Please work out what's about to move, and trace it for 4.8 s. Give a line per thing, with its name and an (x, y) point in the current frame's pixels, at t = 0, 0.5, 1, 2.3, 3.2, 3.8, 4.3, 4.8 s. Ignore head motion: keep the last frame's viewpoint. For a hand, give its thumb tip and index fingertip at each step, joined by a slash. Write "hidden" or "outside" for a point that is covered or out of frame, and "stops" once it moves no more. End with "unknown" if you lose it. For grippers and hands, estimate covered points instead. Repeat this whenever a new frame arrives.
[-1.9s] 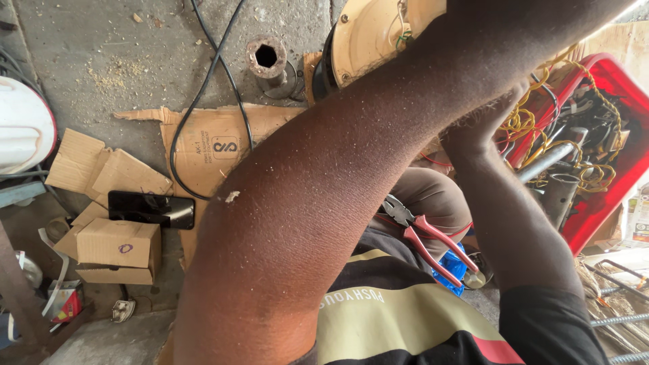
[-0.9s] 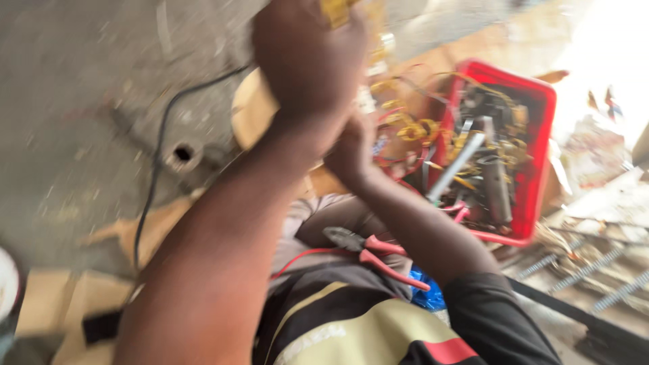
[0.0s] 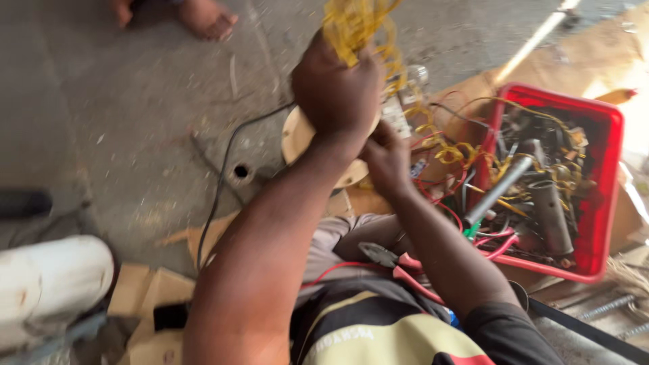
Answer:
left hand: (362, 46)/(352, 36) (373, 37)/(361, 44) (379, 40)/(368, 45) (338, 141)/(329, 132) (333, 135)/(334, 143) (332, 142)/(333, 144) (326, 137)/(327, 143) (335, 138)/(334, 130)
right hand: (354, 128)/(353, 115) (350, 129)/(349, 120) (352, 133)/(350, 119) (350, 138)/(346, 130) (349, 133)/(347, 126) (348, 134)/(347, 130) (342, 140)/(341, 132) (344, 137)/(341, 127)

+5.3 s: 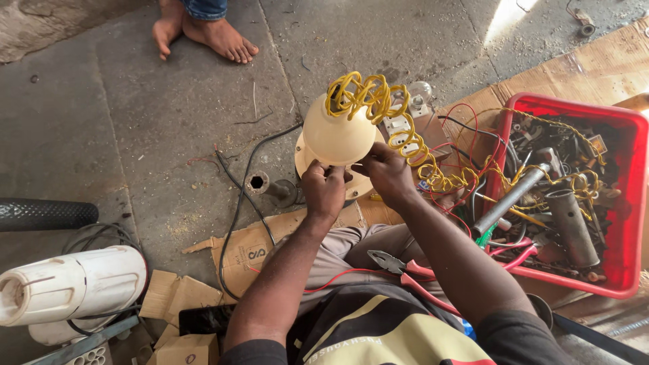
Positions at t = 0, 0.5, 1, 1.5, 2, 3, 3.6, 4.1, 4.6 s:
cream ceiling fan motor with downrod, canopy and yellow wire: (338, 144) (338, 144) (336, 144) (327, 145) (328, 144) (342, 149) (342, 154) (343, 225) (342, 251)
left hand: (342, 158)/(343, 164) (343, 144)/(344, 152) (337, 134)/(332, 139) (332, 135)/(335, 139) (338, 135)/(338, 135) (338, 145)/(328, 137) (337, 144)/(340, 135) (333, 203)/(336, 195) (337, 227)/(339, 223)
right hand: (355, 147)/(349, 140) (353, 145)/(344, 152) (345, 132)/(342, 131) (343, 123)/(347, 138) (351, 125)/(353, 137) (373, 156)/(372, 151) (378, 164)/(373, 160) (399, 250)/(392, 233) (365, 237)/(361, 231)

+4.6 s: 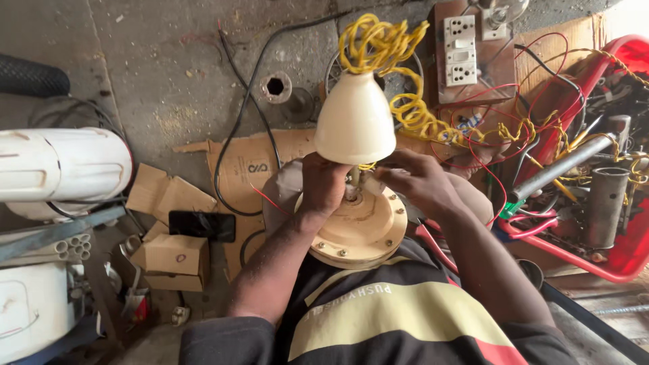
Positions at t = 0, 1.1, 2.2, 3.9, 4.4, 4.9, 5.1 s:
cream ceiling fan motor with downrod, canopy and yellow wire: (355, 182) (368, 168) (369, 163) (388, 146) (371, 164) stops
left hand: (356, 156)/(358, 151) (414, 188)/(424, 170) (397, 163)/(401, 163) (440, 166)/(440, 165) (419, 181)/(419, 175) stops
right hand: (384, 172)/(379, 164) (432, 187)/(428, 171) (418, 175)/(421, 159) (456, 167)/(458, 156) (437, 198)/(446, 173) (436, 185)/(420, 181) (435, 194)/(447, 170)

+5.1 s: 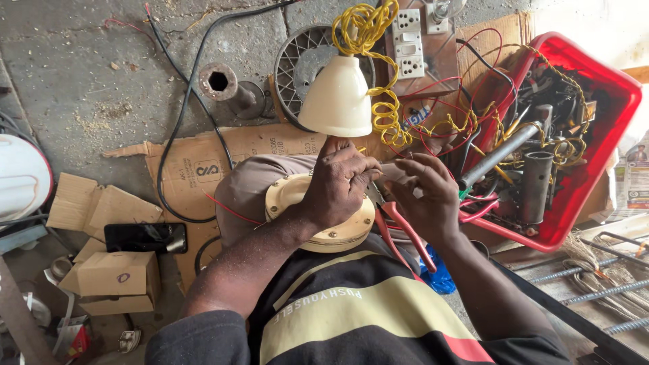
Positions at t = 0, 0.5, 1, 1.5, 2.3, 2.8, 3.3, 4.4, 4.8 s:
left hand: (377, 173)/(377, 167) (375, 166)/(380, 161) (379, 157)/(375, 156) (379, 174)/(380, 169) (376, 167)/(372, 167) (372, 178)/(374, 169) stops
right hand: (392, 186)/(401, 162) (402, 170)/(392, 172) (414, 166)/(419, 148) (392, 172)/(390, 172) (382, 169)/(382, 166) (385, 168)/(384, 183) (385, 169)/(385, 169) (414, 160)/(400, 171) (397, 178)/(382, 169)

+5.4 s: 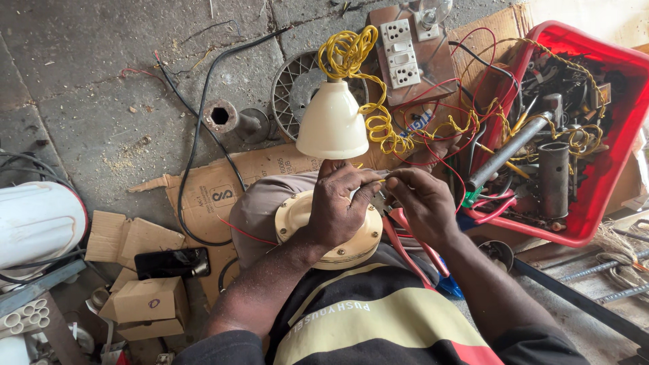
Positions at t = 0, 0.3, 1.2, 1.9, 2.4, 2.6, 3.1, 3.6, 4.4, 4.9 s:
cream ceiling fan motor with downrod, canopy and yellow wire: (331, 175) (331, 176) (318, 181) (330, 189) (336, 198) (336, 200) (335, 193) (332, 191) stops
yellow tester screwdriver: hidden hidden hidden hidden hidden hidden (413, 181) (374, 207) (371, 207) (363, 203)
left hand: (377, 186)/(381, 177) (377, 190)/(378, 185) (365, 194)/(367, 188) (324, 173)/(313, 159) (334, 220)/(330, 189) (343, 223)/(328, 192) (351, 213)/(332, 172) (352, 203)/(335, 182) (352, 202)/(331, 174) (349, 206)/(329, 177)
right hand: (394, 187)/(389, 184) (393, 183)/(389, 192) (368, 186)/(368, 194) (396, 176)/(391, 168) (327, 145)/(323, 130) (333, 146)/(329, 132) (433, 189)/(444, 187) (387, 220)/(381, 205) (382, 204)/(379, 214) (373, 214)/(382, 215)

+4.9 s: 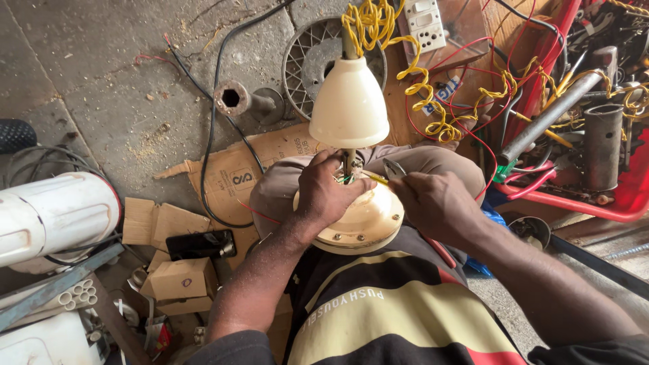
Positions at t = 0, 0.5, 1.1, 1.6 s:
yellow tester screwdriver: (385, 181) (395, 184) (432, 152) (396, 149)
left hand: (371, 185)/(349, 155) (373, 186)/(349, 158) (363, 182)/(353, 163) (354, 189)/(360, 162)
right hand: (397, 193)/(406, 193) (394, 188)/(401, 174) (404, 166)/(411, 158) (380, 156)/(381, 149)

